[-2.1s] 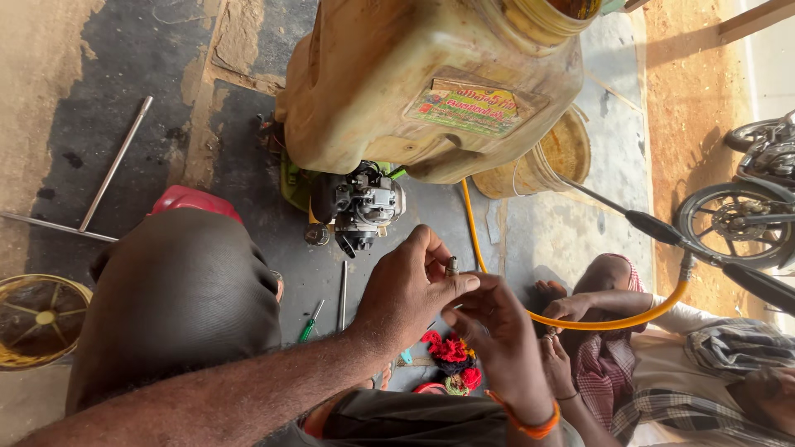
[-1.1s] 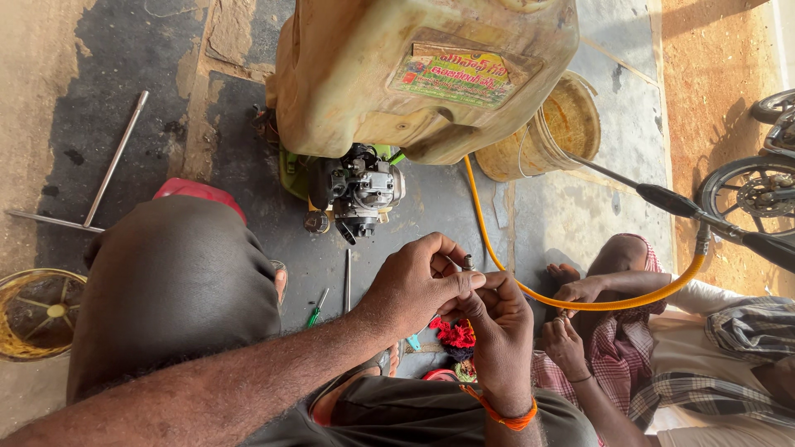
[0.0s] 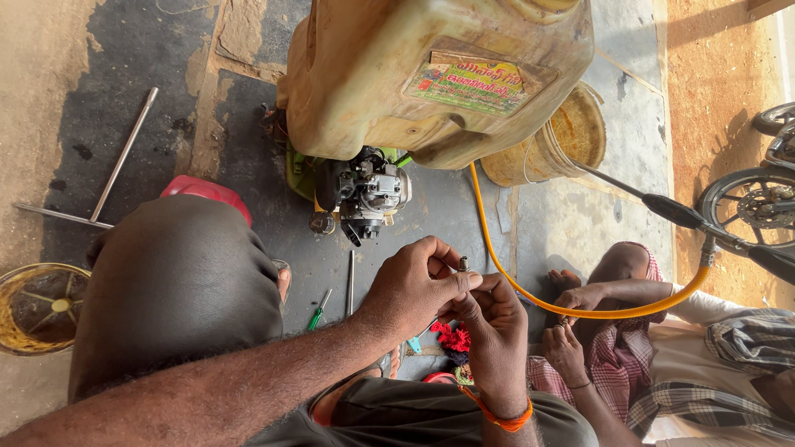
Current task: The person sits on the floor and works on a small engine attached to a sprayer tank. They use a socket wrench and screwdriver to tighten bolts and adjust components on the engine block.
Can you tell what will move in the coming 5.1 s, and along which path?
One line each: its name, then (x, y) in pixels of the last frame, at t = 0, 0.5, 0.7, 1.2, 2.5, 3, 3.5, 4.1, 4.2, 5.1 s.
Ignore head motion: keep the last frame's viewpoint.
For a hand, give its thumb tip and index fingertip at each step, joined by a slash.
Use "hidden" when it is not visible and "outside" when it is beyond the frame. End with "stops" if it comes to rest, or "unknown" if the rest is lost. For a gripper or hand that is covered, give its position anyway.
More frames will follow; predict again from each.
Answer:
spark plug: (462, 267) (456, 249) (446, 231) hidden hidden hidden hidden (461, 235) (457, 237) (504, 255)
silver tubular socket: hidden hidden hidden (388, 312) (388, 312) (388, 312) (388, 312) (388, 312) (388, 312) (599, 249)
left hand: (476, 280)/(454, 271) (470, 260)/(450, 255) (459, 239)/(440, 235) (465, 281)/(451, 271) unknown
right hand: (461, 291)/(458, 289) (464, 291)/(473, 271) (535, 299)/(543, 296) outside/(563, 405) outside outside/(393, 441) outside/(534, 419) (339, 310)/(354, 309) (348, 311)/(362, 308) (581, 277)/(571, 243)

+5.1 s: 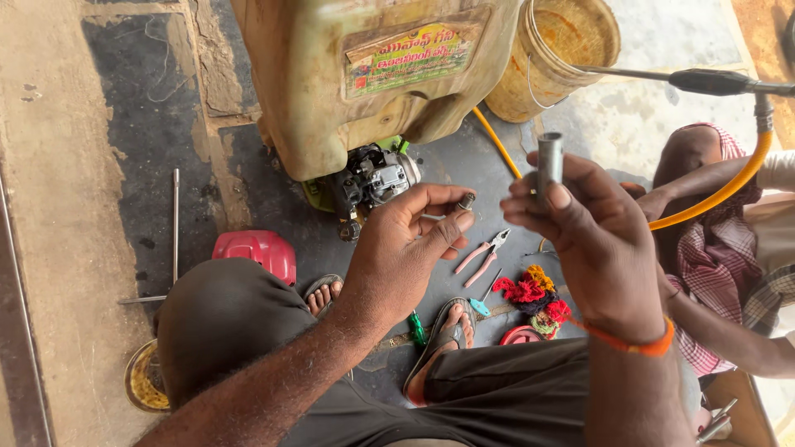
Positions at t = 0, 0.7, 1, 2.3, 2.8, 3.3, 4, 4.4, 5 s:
spark plug: (465, 204) (485, 227) (488, 232) (476, 232) (481, 237) (442, 196) (449, 157) hidden hidden
silver tubular socket: (549, 166) (496, 209) (499, 213) (514, 195) (512, 199) (440, 251) (447, 268) stops
yellowed sprayer tank with attached engine: (373, 75) (373, 75) (373, 75) (373, 75) (373, 75) (373, 75) (373, 75) (384, 41) outside
left hand: (468, 215)/(469, 201) (483, 239)/(481, 221) (490, 244)/(486, 227) (473, 221)/(494, 220) (479, 234)/(500, 225) (449, 205)/(447, 193) (420, 152)/(433, 160) outside outside
right hand: (545, 199)/(534, 168) (521, 227)/(513, 197) (527, 229)/(514, 202) (539, 204)/(512, 197) (535, 205)/(508, 194) (447, 254)/(451, 252) (441, 178)/(446, 143) (407, 153)/(409, 143) (400, 160)/(401, 162)

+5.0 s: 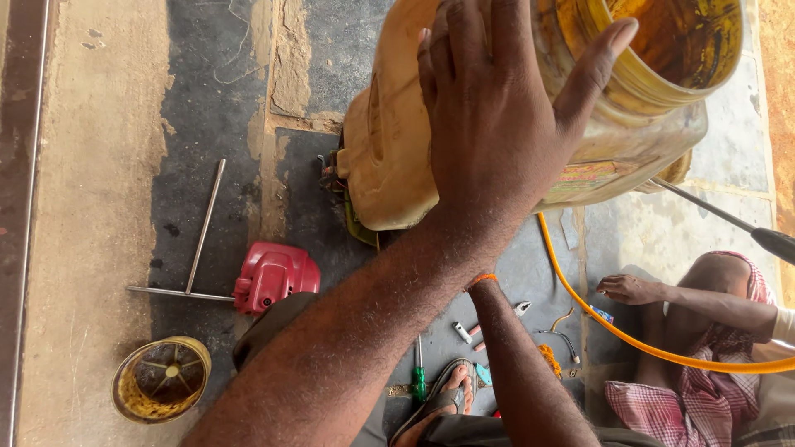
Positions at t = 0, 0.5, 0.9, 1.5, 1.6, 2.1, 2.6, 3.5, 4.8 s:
left hand: (622, 52)/outside (628, 52)/outside (619, 59)/(527, 18) (621, 52)/(525, 17) (620, 53)/(524, 17) (616, 55)/(526, 15) (610, 55)/(529, 16) (611, 55)/(532, 22) (612, 54)/(535, 15)
right hand: (453, 224)/(449, 221) (447, 218)/(443, 215) (446, 218)/(441, 211) (463, 210)/(452, 205) (471, 209)/(457, 205) unknown

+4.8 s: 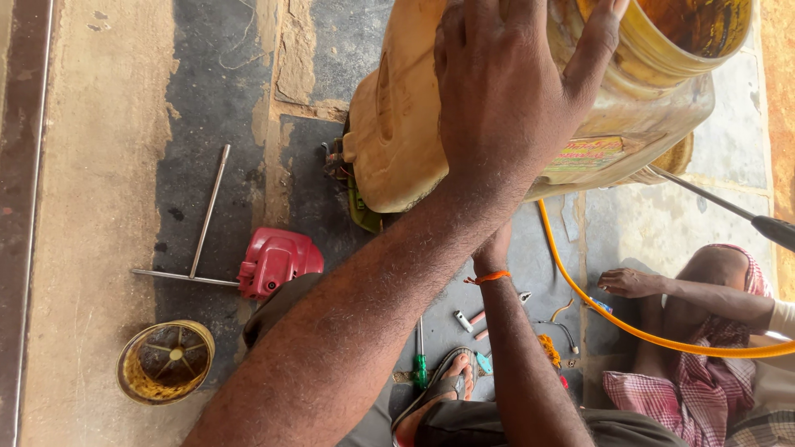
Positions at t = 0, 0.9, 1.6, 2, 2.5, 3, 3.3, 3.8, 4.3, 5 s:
yellowed sprayer tank with attached engine: (528, 99) (523, 101) (525, 104) (527, 106) (535, 109) (534, 109) (533, 110) (557, 138) (540, 153) (540, 153)
left hand: (622, 17)/outside (625, 17)/outside (618, 25)/(550, 8) (618, 26)/(550, 8) (614, 31)/(546, 8) (612, 33)/(539, 9) (606, 34)/(538, 8) (607, 118)/(552, 90) (461, 215)/(447, 208) (440, 203)/(425, 192)

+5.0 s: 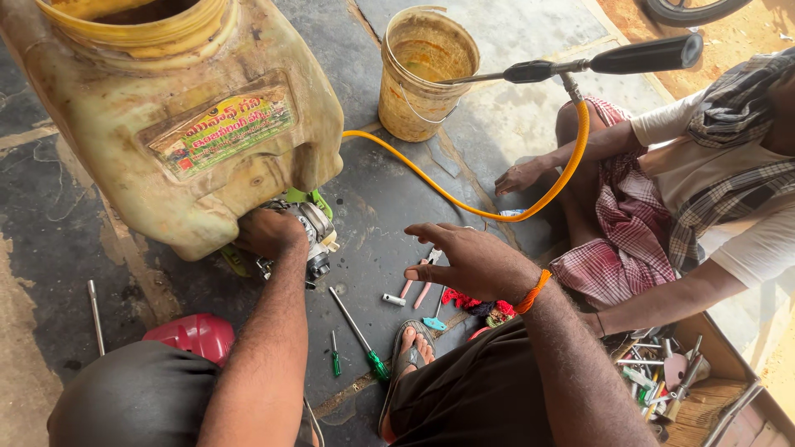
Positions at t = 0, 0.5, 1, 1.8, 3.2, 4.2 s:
left hand: (273, 210)/(254, 209) (284, 211)/(263, 209) (282, 213)/(271, 213) (278, 213)/(267, 211) (285, 208)/(257, 209) (283, 212)/(267, 213)
right hand: (407, 277)/(409, 230) (379, 275)/(380, 225) (376, 276)/(376, 226) (378, 276)/(376, 226) stops

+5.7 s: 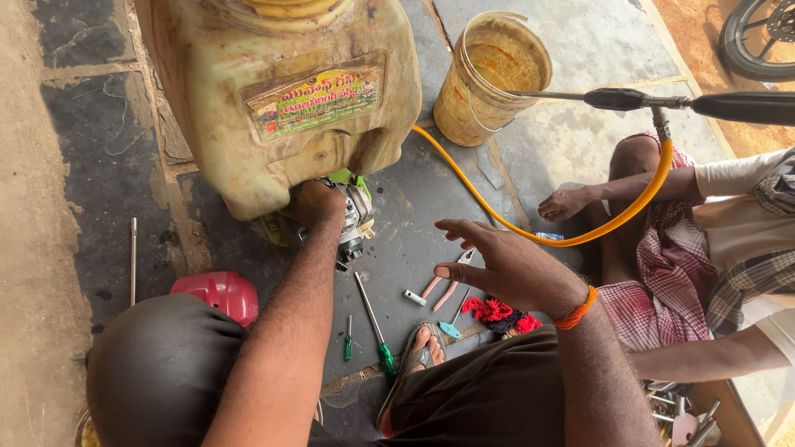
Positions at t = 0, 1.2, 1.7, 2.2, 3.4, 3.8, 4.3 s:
silver tubular socket: (415, 298) (415, 298) (415, 298) (405, 290) (445, 208) (357, 173) hidden
left hand: (330, 190)/(313, 185) (328, 189)/(326, 191) (328, 190)/(324, 190) (333, 189)/(313, 183) (322, 191)/(308, 176) (290, 76)/(262, 76) (258, 21)/(198, 14)
right hand: (437, 275)/(437, 225) (430, 267)/(432, 224) (412, 301)/(419, 284) (408, 294)/(412, 286) (446, 222)/(443, 208) (350, 186)/(358, 168) (336, 187)/(342, 173)

